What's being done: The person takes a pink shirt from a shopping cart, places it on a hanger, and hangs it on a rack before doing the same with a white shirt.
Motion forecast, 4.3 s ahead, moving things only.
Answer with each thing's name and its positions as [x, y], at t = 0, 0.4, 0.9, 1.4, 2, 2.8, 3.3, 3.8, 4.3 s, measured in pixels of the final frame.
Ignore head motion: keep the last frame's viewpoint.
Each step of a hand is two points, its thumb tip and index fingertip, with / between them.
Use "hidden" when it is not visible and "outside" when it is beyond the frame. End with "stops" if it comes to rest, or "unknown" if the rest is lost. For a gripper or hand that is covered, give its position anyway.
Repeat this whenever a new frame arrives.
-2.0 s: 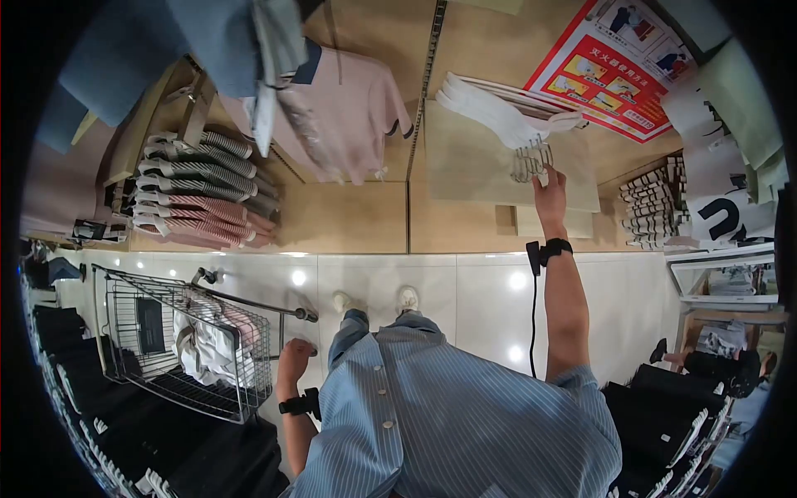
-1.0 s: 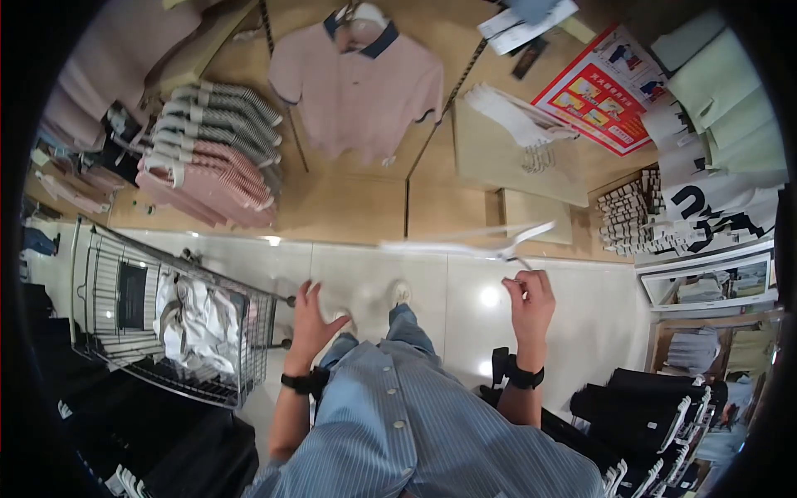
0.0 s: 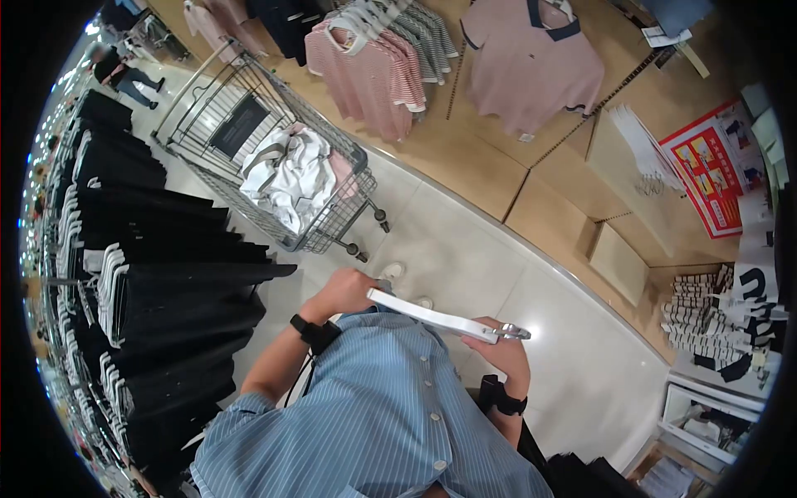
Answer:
white clothes hanger: [458, 325] [482, 293] [429, 301] [396, 336] [372, 342] [388, 332] [409, 312] [407, 333] [313, 229]
pink polo shirt with navy collar: [341, 173] [341, 173] [341, 173] [341, 173] [344, 177] [288, 149] [185, 89] [242, 215] [248, 223]
left hand: [379, 299]/[375, 294] [329, 249]/[335, 236] [301, 202]/[292, 198] [340, 206]/[340, 204] [349, 212]/[355, 200] [265, 131]/[269, 132] [89, 99]/[96, 75] [183, 199]/[193, 175] [252, 311]/[248, 293]
right hand: [464, 342]/[470, 324] [481, 304]/[494, 302] [424, 286]/[446, 296] [392, 339]/[402, 351] [365, 349]/[374, 359] [383, 339]/[394, 344] [409, 317]/[425, 320] [415, 322]/[417, 329] [300, 306]/[319, 263]

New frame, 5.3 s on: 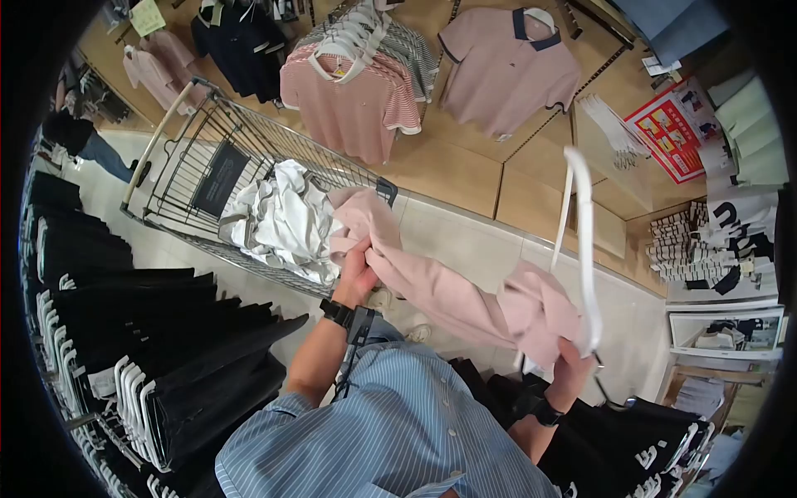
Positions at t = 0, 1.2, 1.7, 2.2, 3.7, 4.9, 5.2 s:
white clothes hanger: [585, 293] [571, 322] [632, 278] [596, 180] [609, 156] [599, 157] [593, 133]
pink polo shirt with navy collar: [461, 299] [537, 346] [572, 278] [589, 185] [576, 136] [579, 120] [583, 136]
left hand: [374, 235]/[387, 229] [544, 363]/[560, 346] [528, 285]/[541, 271] [492, 202]/[482, 196] [560, 96]/[559, 95] [588, 149]/[593, 120] [574, 129]/[575, 113]
right hand: [561, 340]/[573, 321] [572, 338]/[565, 330] [621, 293]/[625, 282] [597, 213]/[601, 200] [610, 164]/[612, 162] [602, 158]/[606, 143] [616, 154]/[619, 147]

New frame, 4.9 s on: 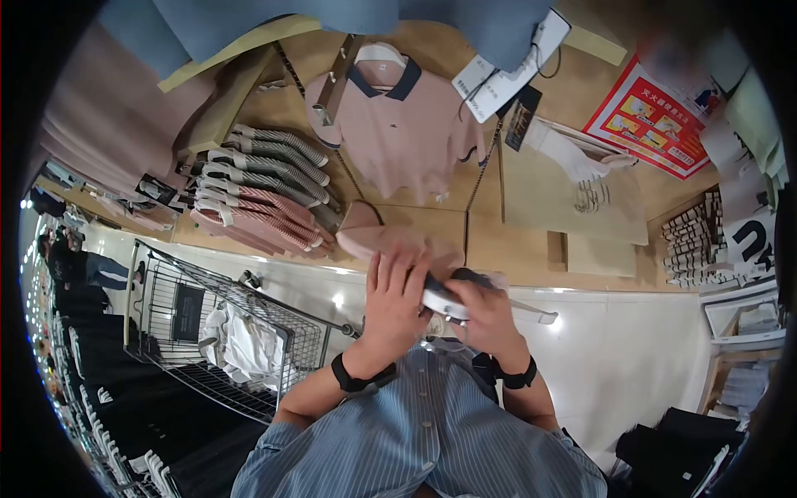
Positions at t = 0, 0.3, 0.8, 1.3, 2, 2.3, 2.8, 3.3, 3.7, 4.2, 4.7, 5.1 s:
white clothes hanger: [451, 304] [432, 274] [437, 278] [388, 284] [384, 275] [357, 257] [338, 158] [358, 147] [368, 149] stops
pink polo shirt with navy collar: [405, 253] [410, 284] [396, 300] [409, 295] [421, 296] [378, 284] [345, 215] [355, 182] [359, 186] [368, 196] [369, 204] [363, 201]
left hand: [425, 299]/[417, 255] [393, 275]/[391, 247] [391, 277]/[382, 251] [333, 291]/[327, 280] [362, 278]/[352, 264] [339, 261]/[335, 240] [310, 193]/[288, 166] [335, 187]/[327, 177] [343, 190]/[334, 178] [357, 224]/[351, 195] [364, 222]/[370, 217] [360, 222]/[361, 219]
right hand: [451, 309]/[453, 285] [459, 314]/[468, 297] [424, 289]/[425, 273] [511, 259]/[510, 244] [445, 338]/[457, 287] [428, 298]/[441, 261] [405, 202]/[425, 189] [406, 175]/[419, 159] [391, 218]/[408, 215] [396, 212]/[399, 214] [384, 221]/[386, 223] [375, 224]/[379, 223]

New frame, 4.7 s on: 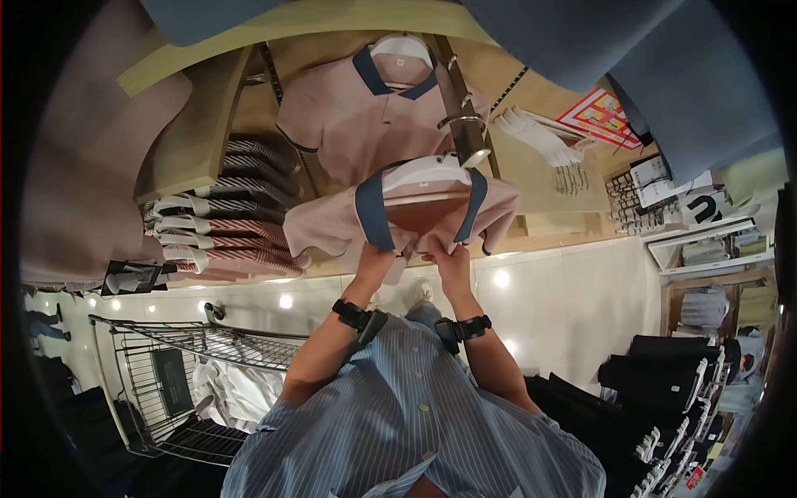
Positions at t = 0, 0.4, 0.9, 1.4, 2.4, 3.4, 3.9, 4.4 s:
left hand: [401, 242]/[401, 235] [405, 245]/[402, 241] [409, 242]/[403, 238] [408, 245]/[401, 231] [406, 243]/[407, 229] [408, 246]/[407, 237] [397, 258]/[397, 246] [394, 267]/[392, 255]
right hand: [430, 240]/[427, 240] [421, 245]/[418, 241] [419, 247]/[416, 245] [418, 243]/[417, 242] [429, 239]/[424, 237] [419, 248]/[421, 251] [433, 258]/[429, 242] [430, 262]/[422, 250]

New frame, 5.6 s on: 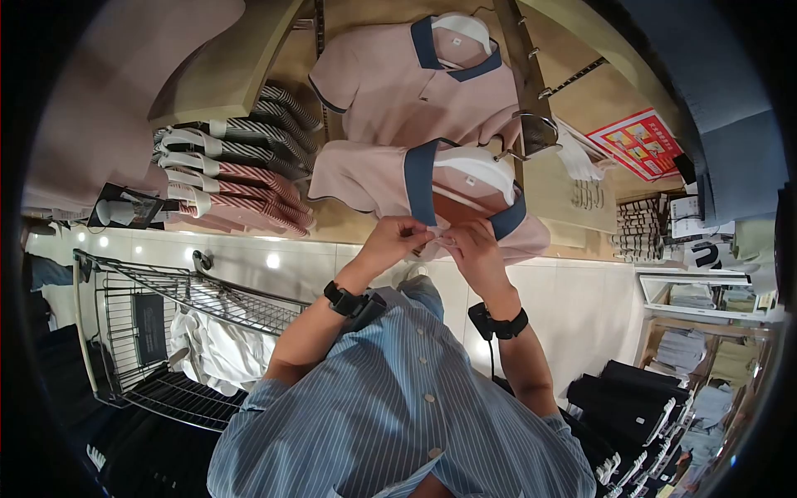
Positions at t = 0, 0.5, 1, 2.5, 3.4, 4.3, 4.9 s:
white clothes hanger: [476, 169] [476, 169] [476, 169] [476, 169] [476, 169] [476, 169] [502, 154]
pink polo shirt with navy collar: [423, 203] [415, 202] [414, 199] [436, 206] [414, 199] [388, 187] [409, 186]
left hand: [431, 237]/[429, 239] [429, 234]/[424, 231] [424, 230]/[424, 225] [452, 224]/[446, 219] [455, 219]/[446, 215] [378, 243]/[393, 226] [341, 261]/[335, 246]
right hand: [448, 245]/[451, 237] [442, 242]/[446, 233] [436, 235]/[445, 222] [466, 238]/[470, 225] [461, 227]/[468, 218] [499, 194]/[524, 171] [518, 164]/[526, 145]

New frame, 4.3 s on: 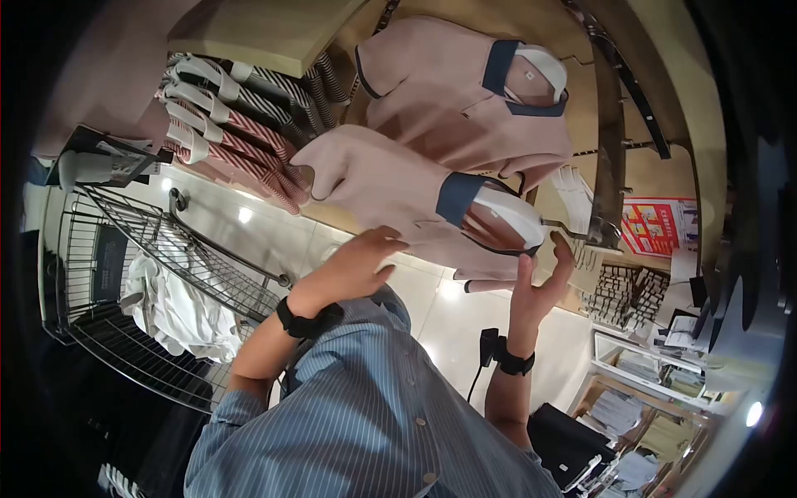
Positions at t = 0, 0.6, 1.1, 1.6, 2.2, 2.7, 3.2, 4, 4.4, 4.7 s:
white clothes hanger: [513, 217] [543, 213] [569, 108] [548, 96] [535, 73] stops
pink polo shirt with navy collar: [417, 205] [432, 205] [451, 141] [451, 125] [444, 121] stops
metal shopping cart: [156, 296] [156, 296] [156, 296] [156, 296] [156, 296] [156, 296] [200, 385] [181, 399] [138, 397] [122, 373]
left hand: [388, 261]/[410, 249] [339, 265]/[337, 247] [328, 264]/[324, 249] [316, 263]/[312, 253] [307, 270]/[302, 262] [240, 323]/[223, 320] [257, 372]/[247, 369] [290, 350]/[277, 341] [250, 384]/[244, 370] [245, 379]/[250, 364]
right hand: [526, 252]/[559, 238] [552, 226]/[564, 210] [569, 116]/[578, 111] [551, 108]/[557, 97] [513, 235]/[526, 232] [418, 385]/[416, 390] [416, 385]/[412, 386] [415, 393]/[412, 393] [372, 416]/[370, 418] [333, 420]/[333, 422]

